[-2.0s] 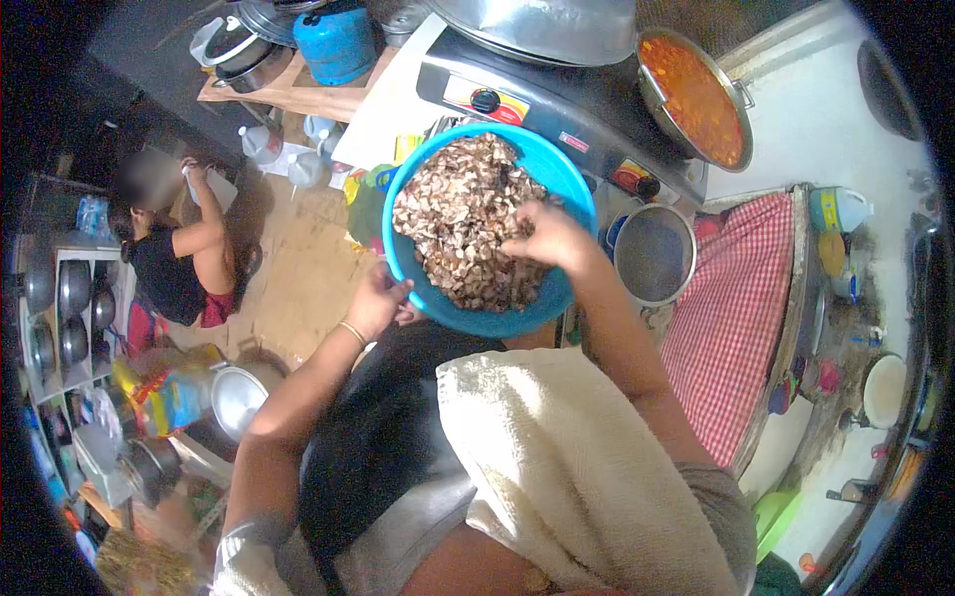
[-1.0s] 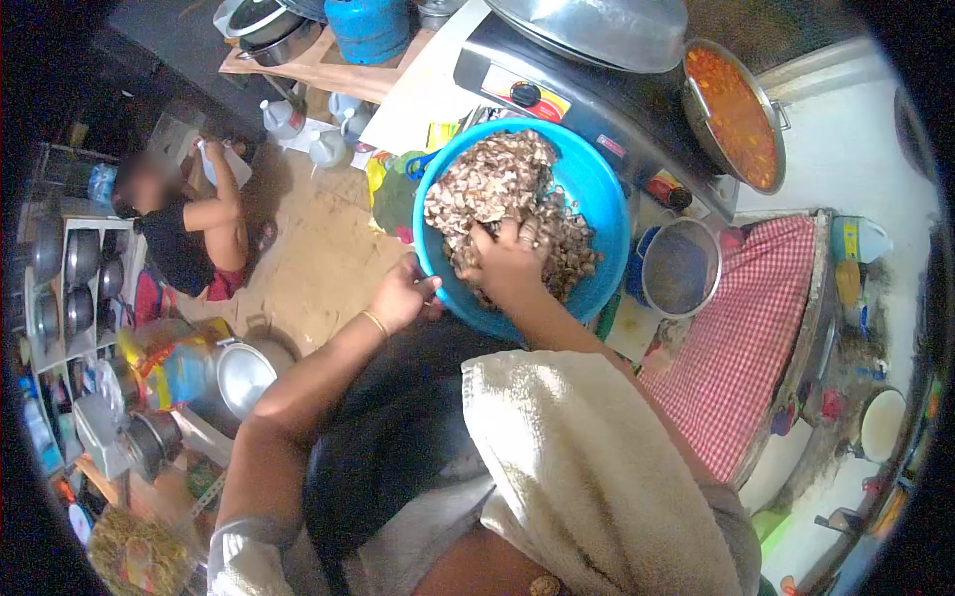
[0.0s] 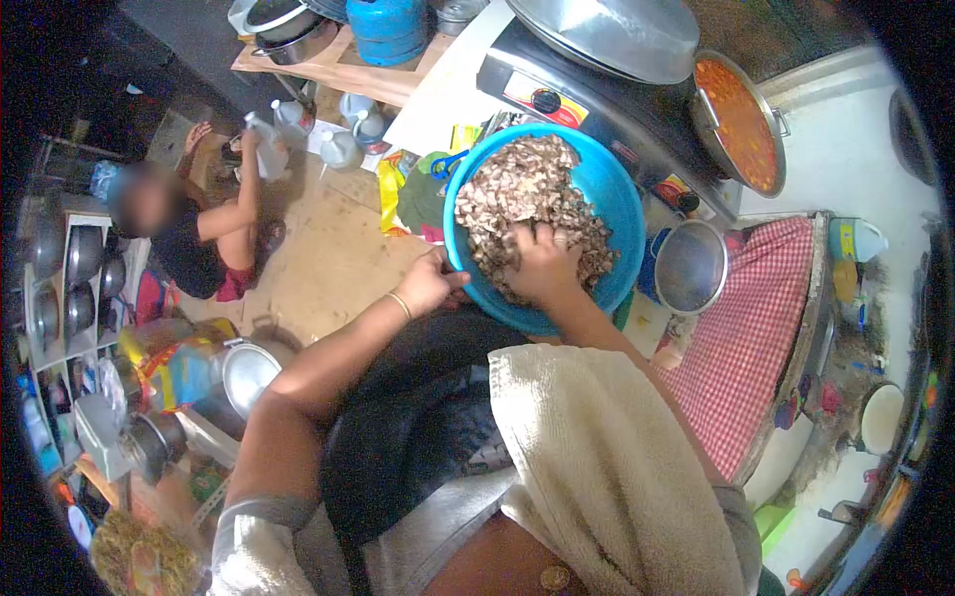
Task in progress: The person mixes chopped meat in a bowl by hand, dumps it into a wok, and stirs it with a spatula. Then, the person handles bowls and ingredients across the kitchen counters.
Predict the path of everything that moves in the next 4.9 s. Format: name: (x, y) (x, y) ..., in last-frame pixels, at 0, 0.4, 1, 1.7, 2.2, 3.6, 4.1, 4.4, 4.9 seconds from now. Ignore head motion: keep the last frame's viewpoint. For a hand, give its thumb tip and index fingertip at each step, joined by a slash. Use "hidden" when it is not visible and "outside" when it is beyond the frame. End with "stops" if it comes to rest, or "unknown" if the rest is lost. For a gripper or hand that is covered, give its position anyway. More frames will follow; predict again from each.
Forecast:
left hand: (467, 276)/(463, 267) (465, 280)/(460, 267) (411, 266)/(397, 255) (430, 277)/(421, 267) (412, 253)/(405, 248) (409, 273)/(400, 262) (239, 302)/(237, 300) (361, 268)/(355, 258) (363, 278)/(357, 275)
right hand: (511, 268)/(519, 241) (530, 263)/(529, 249) (547, 255)/(557, 213) (540, 213)/(551, 158) (510, 209)/(512, 164) (546, 236)/(555, 225) (541, 195)/(550, 158) (546, 197)/(553, 167) (569, 187)/(565, 170)

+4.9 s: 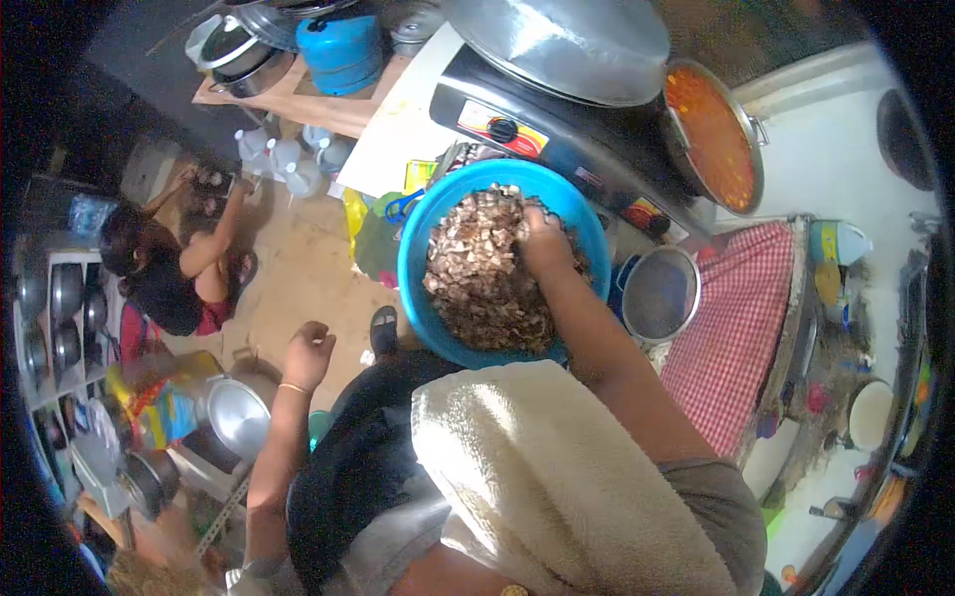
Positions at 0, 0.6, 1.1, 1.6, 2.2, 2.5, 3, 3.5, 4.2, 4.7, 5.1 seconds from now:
left hand: (330, 338)/(325, 334) (417, 311)/(409, 300) (431, 305)/(422, 277) (427, 297)/(415, 283) (438, 298)/(426, 279) (437, 294)/(422, 279) (435, 296)/(423, 281) (438, 294)/(425, 279) (433, 295)/(421, 278) (429, 301)/(422, 277) (426, 301)/(419, 279)
right hand: (531, 231)/(527, 212) (509, 297)/(513, 238) (525, 249)/(524, 234) (530, 267)/(542, 250) (535, 265)/(550, 243) (534, 261)/(546, 244) (515, 272)/(513, 241) (530, 270)/(531, 253) (485, 296)/(480, 248) (493, 295)/(483, 263) (507, 278)/(509, 271)

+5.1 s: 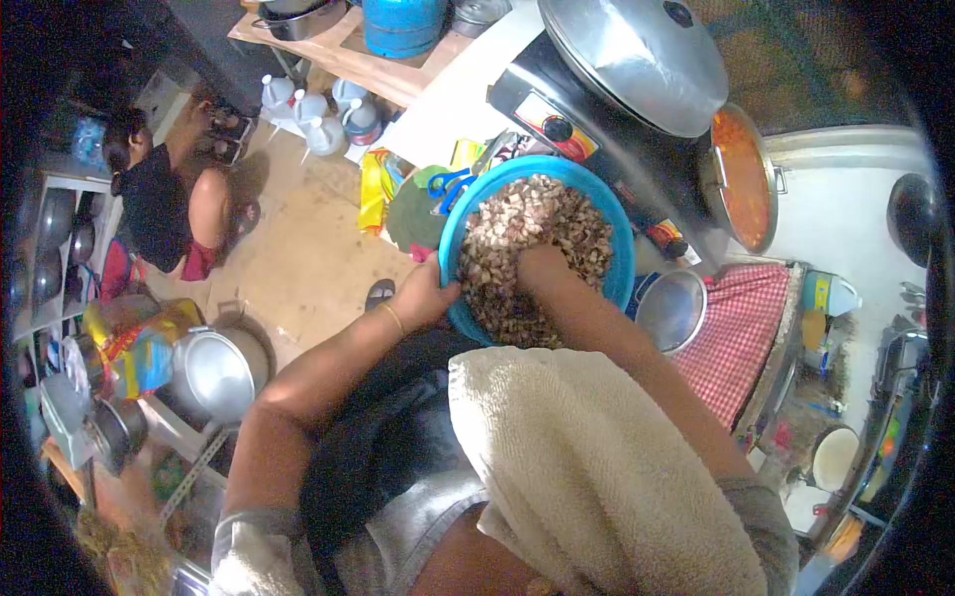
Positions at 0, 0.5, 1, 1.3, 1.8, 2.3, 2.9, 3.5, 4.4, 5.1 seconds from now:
right hand: (529, 273)/(531, 267) (547, 296)/(539, 263) (522, 241)/(528, 200) (534, 243)/(544, 207) (540, 236)/(545, 208) (552, 262)/(563, 228) (538, 289)/(530, 260) (540, 261)/(545, 239) (508, 262)/(506, 217) (520, 219)/(512, 205)

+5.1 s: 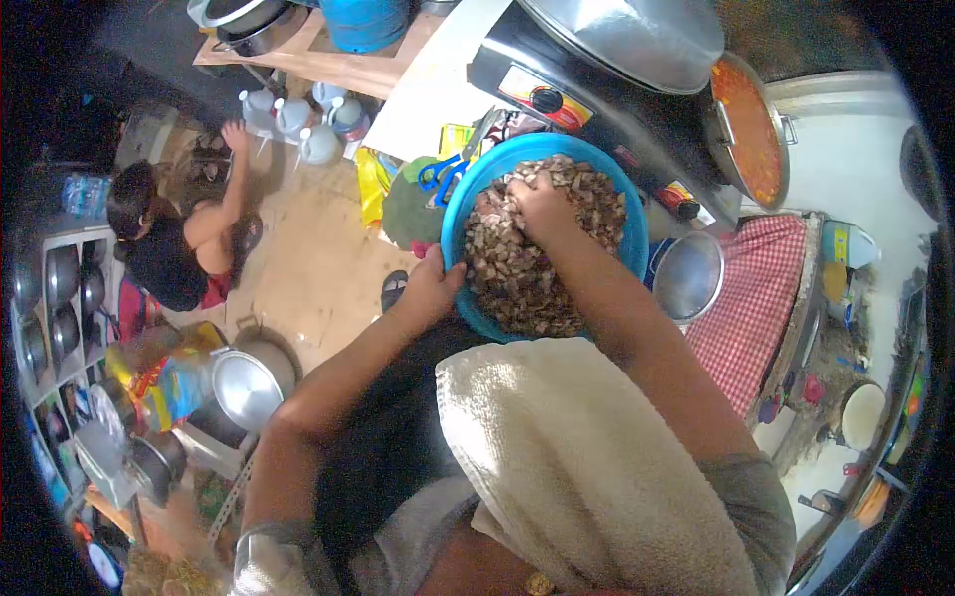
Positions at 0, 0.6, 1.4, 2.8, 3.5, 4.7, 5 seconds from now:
right hand: (521, 202)/(511, 188) (494, 273)/(490, 226) (563, 267)/(583, 228) (525, 294)/(516, 255) (544, 259)/(566, 248) (529, 280)/(546, 248) (578, 234)/(591, 198)

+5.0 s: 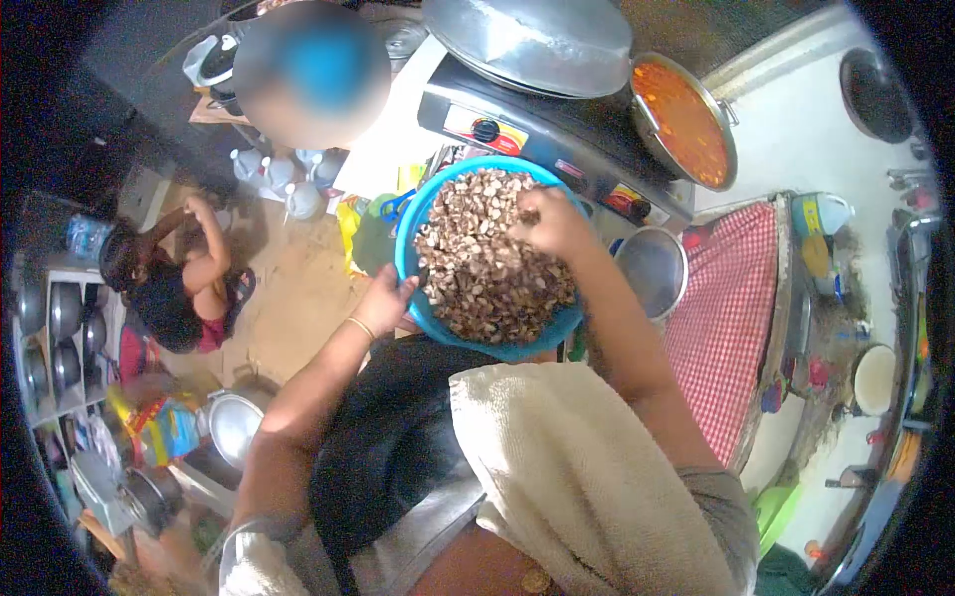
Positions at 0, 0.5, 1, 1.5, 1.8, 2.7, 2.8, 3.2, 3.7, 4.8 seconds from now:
chopped meat: (492, 256) (491, 253) (490, 254) (487, 257) (481, 261) (487, 262) (488, 261) (491, 260) (481, 263) (468, 246)
left hand: (415, 277)/(409, 276) (418, 275)/(411, 276) (417, 279)/(412, 278) (417, 280)/(411, 277) (415, 278)/(408, 279) (415, 277)/(407, 279) (414, 279)/(403, 280) (413, 281)/(402, 283) (417, 290)/(409, 286) (408, 237)/(403, 231)
right hand: (514, 235)/(525, 203) (495, 293)/(494, 239) (494, 264)/(487, 239) (504, 285)/(505, 248) (451, 244)/(459, 206) (484, 286)/(460, 263) (480, 274)/(461, 244) (461, 229)/(470, 221) (465, 310)/(457, 268) (507, 245)/(509, 222)

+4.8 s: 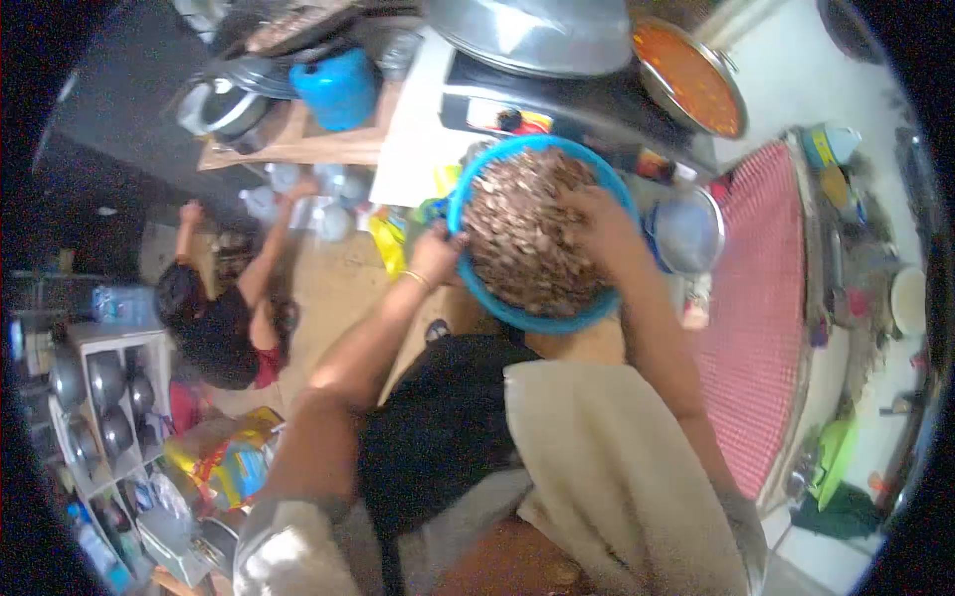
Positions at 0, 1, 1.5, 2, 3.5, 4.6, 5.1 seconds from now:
blue plastic bowl: (543, 232) (545, 232) (574, 195) outside outside hidden hidden
chopped meat: (533, 232) (541, 230) (560, 188) outside outside (244, 3) outside
left hand: (462, 235)/(455, 231) (469, 190)/(461, 192) (482, 125)/(475, 116) unknown
right hand: (569, 225)/(567, 203) (621, 274)/(628, 274) (699, 275)/(702, 278) outside outside outside outside

